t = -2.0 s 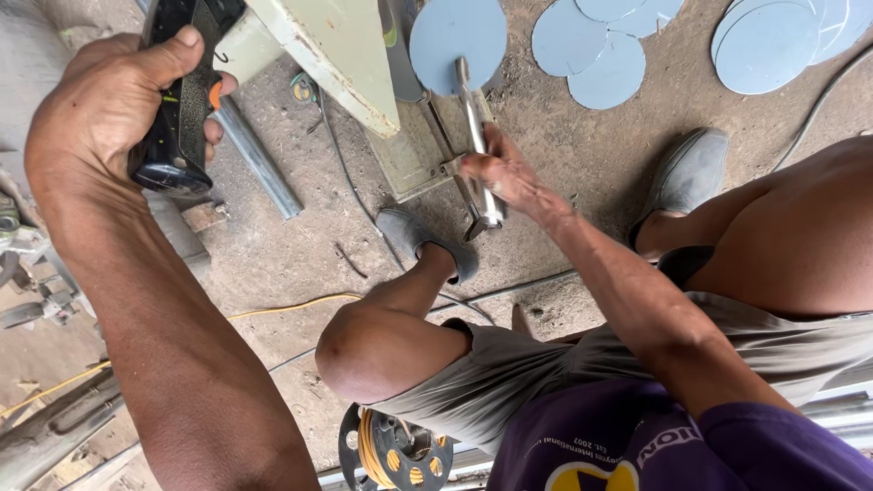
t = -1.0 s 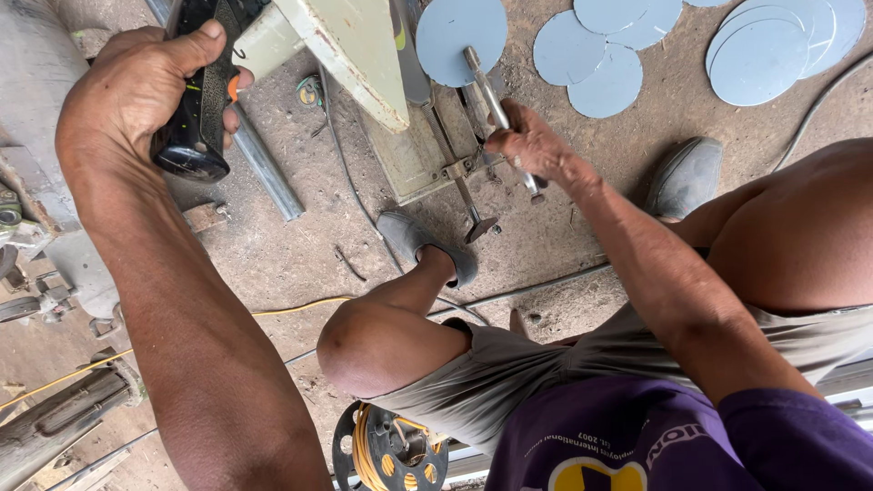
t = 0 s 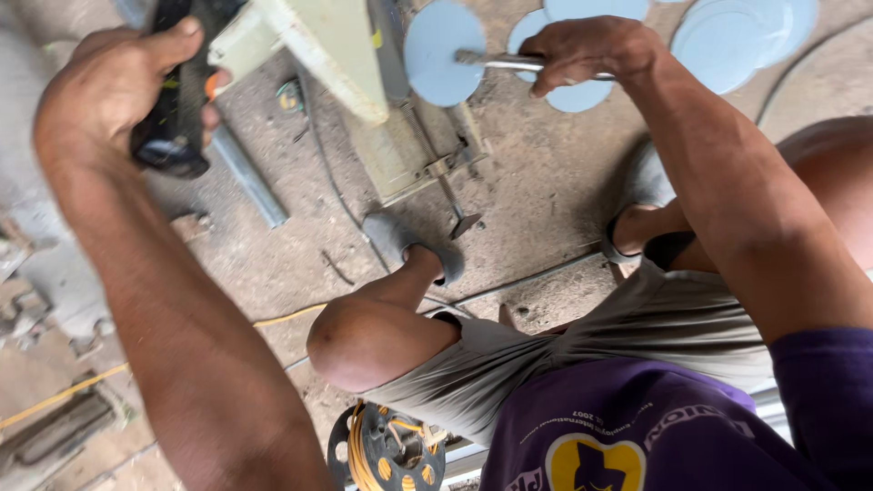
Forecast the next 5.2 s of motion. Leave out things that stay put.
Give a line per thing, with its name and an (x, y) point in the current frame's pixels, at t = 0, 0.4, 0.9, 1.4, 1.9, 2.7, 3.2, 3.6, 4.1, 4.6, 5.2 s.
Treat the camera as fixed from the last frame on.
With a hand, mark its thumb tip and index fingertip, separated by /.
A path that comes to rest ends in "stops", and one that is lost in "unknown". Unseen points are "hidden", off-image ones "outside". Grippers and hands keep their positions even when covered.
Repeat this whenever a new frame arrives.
light blue metal disc: (445, 53) (456, 40) (431, 31) (436, 36) (440, 35) (417, 60) (424, 70) (462, 65) (429, 54) (448, 52) (440, 37)
silver locking pliers: (532, 64) (537, 73) (512, 47) (517, 25) (514, 9) (492, 130) (500, 122) (515, 119) (460, 127) (506, 115) (482, 114)
left hand: (194, 29)/(203, 52) (191, 22)/(198, 47) (190, 27)/(202, 56) (190, 23)/(189, 55) (188, 24)/(195, 48) (193, 16)/(201, 35) (190, 19)/(199, 30) (191, 22)/(198, 46) stops
right hand: (536, 97)/(538, 80) (538, 109)/(545, 72) (502, 79)/(493, 58) (515, 57)/(491, 18) (524, 11)/(530, 4) (483, 148)/(489, 112) (500, 142)/(501, 99) (513, 139)/(517, 105) (448, 148)/(455, 96) (490, 139)/(488, 102) (484, 144)/(486, 88)

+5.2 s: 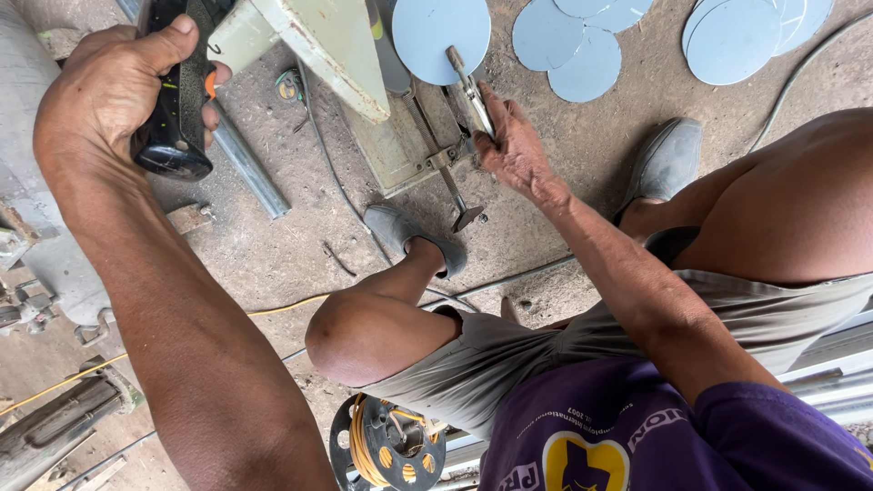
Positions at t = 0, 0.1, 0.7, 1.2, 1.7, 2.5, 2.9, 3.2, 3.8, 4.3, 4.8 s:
light blue metal disc: (441, 34) (440, 32) (437, 26) (443, 25) (426, 28) (442, 50) (436, 38) (434, 15) (445, 36) (434, 20) (431, 15)
silver locking pliers: (482, 112) (481, 109) (519, 62) (527, 23) (496, 93) (511, 86) (508, 103) (482, 97) (504, 111) (473, 103) (476, 96)
right hand: (483, 142)/(486, 87) (482, 140)/(480, 82) (517, 95)/(498, 51) (538, 35)/(516, 11) (497, 120)/(500, 78) (518, 109)/(516, 60) (506, 131)/(506, 89) (467, 120)/(475, 103) (487, 132)/(491, 120) (459, 125)/(463, 105) (461, 119)/(479, 83)

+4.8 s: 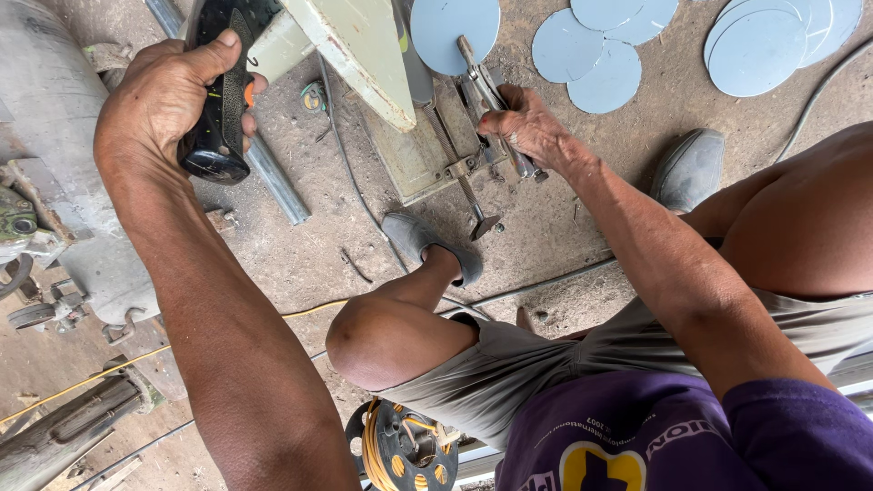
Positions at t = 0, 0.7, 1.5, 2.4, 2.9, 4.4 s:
light blue metal disc: (454, 29) (455, 28) (458, 28) outside (464, 20) outside
silver locking pliers: (496, 106) (510, 100) (501, 104) (545, 76) (503, 107) (597, 44)
left hand: (233, 39)/(242, 59) (235, 34)/(239, 53) (235, 35)/(240, 54) (240, 26)/(251, 55) (236, 32)/(244, 56) (244, 21)/(250, 43)
right hand: (482, 129)/(500, 94) (494, 124)/(516, 80) (486, 130)/(490, 116) (533, 101)/(519, 75) (485, 128)/(490, 115) (571, 83)/(572, 47)

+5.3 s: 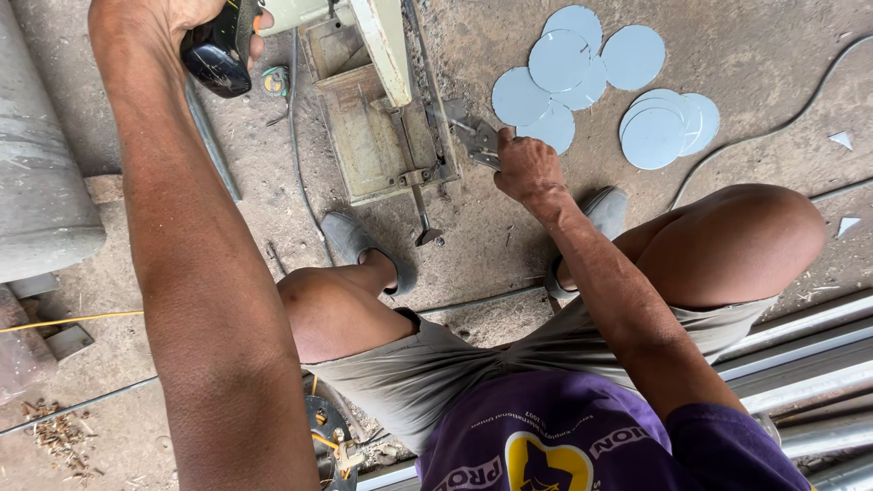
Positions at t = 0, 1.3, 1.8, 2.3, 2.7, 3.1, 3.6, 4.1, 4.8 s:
light blue metal disc: (447, 120) (504, 74) (482, 76) (437, 44) (411, 67) (422, 85) (434, 98) (421, 85) (425, 93)
silver locking pliers: (491, 146) (507, 161) (499, 162) (447, 138) (432, 152) (469, 153) (484, 135) (442, 152) (467, 157)
right hand: (507, 172)/(508, 140) (494, 163)/(510, 142) (483, 170)/(472, 154) (431, 146)/(448, 127) (422, 174)/(448, 147) (468, 170)/(477, 138) (491, 156)/(497, 121) (435, 157)/(444, 138) (465, 164)/(470, 149)

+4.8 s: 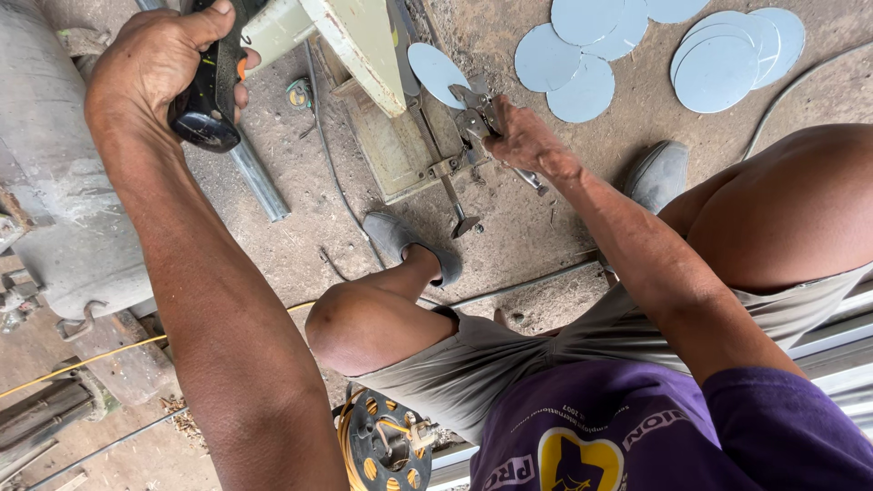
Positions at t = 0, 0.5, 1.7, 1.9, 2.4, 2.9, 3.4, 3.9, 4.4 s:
light blue metal disc: (439, 75) (472, 74) (524, 174) (524, 167) (516, 155) (520, 140) (628, 23) (612, 22) (610, 42)
silver locking pliers: (494, 134) (532, 146) (618, 236) (619, 241) (611, 227) (605, 213) (626, 153) (595, 155) (604, 146)
left hand: (222, 5)/(229, 25) outside/(241, 11) (451, 168)/(456, 158) (438, 171)/(446, 153) (445, 164)/(453, 154) (435, 158)/(439, 150) (605, 244)/(615, 230) (574, 228)/(591, 221) (574, 236)/(581, 208)
right hand: (493, 142)/(496, 125) (514, 161)/(517, 141) (597, 272)/(569, 220) (608, 271)/(581, 235) (588, 266)/(566, 229) (567, 241)/(559, 173) (607, 154)/(576, 139) (572, 159)/(580, 117) (575, 159)/(573, 155)

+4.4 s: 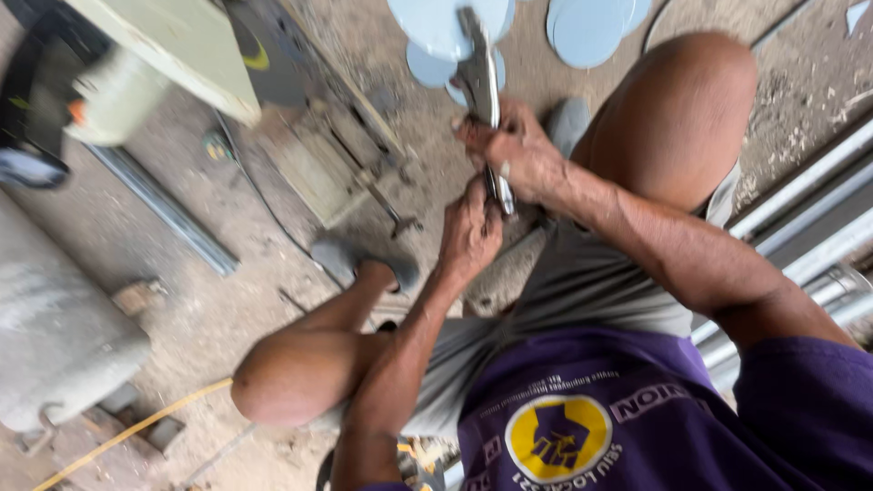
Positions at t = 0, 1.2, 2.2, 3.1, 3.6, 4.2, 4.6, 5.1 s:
light blue metal disc: (447, 11) (450, 5) (347, 97) (346, 106) (365, 105) (388, 106) (394, 101) (402, 117)
silver locking pliers: (484, 109) (495, 121) (493, 168) (475, 171) (469, 163) (476, 159) (483, 147) (498, 151)
left hand: (491, 202)/(488, 174) (467, 207)/(455, 207) (349, 151)/(324, 140) (379, 154)/(353, 142) (400, 157)/(378, 143) (414, 158)/(401, 145) (413, 155)/(406, 146) (388, 158)/(379, 152)
right hand: (454, 125)/(459, 125) (463, 148)/(441, 111) (466, 200)/(467, 191) (453, 191)/(455, 171) (454, 186)/(441, 120) (457, 178)/(445, 136) (465, 158)/(488, 147) (484, 156)/(486, 140)

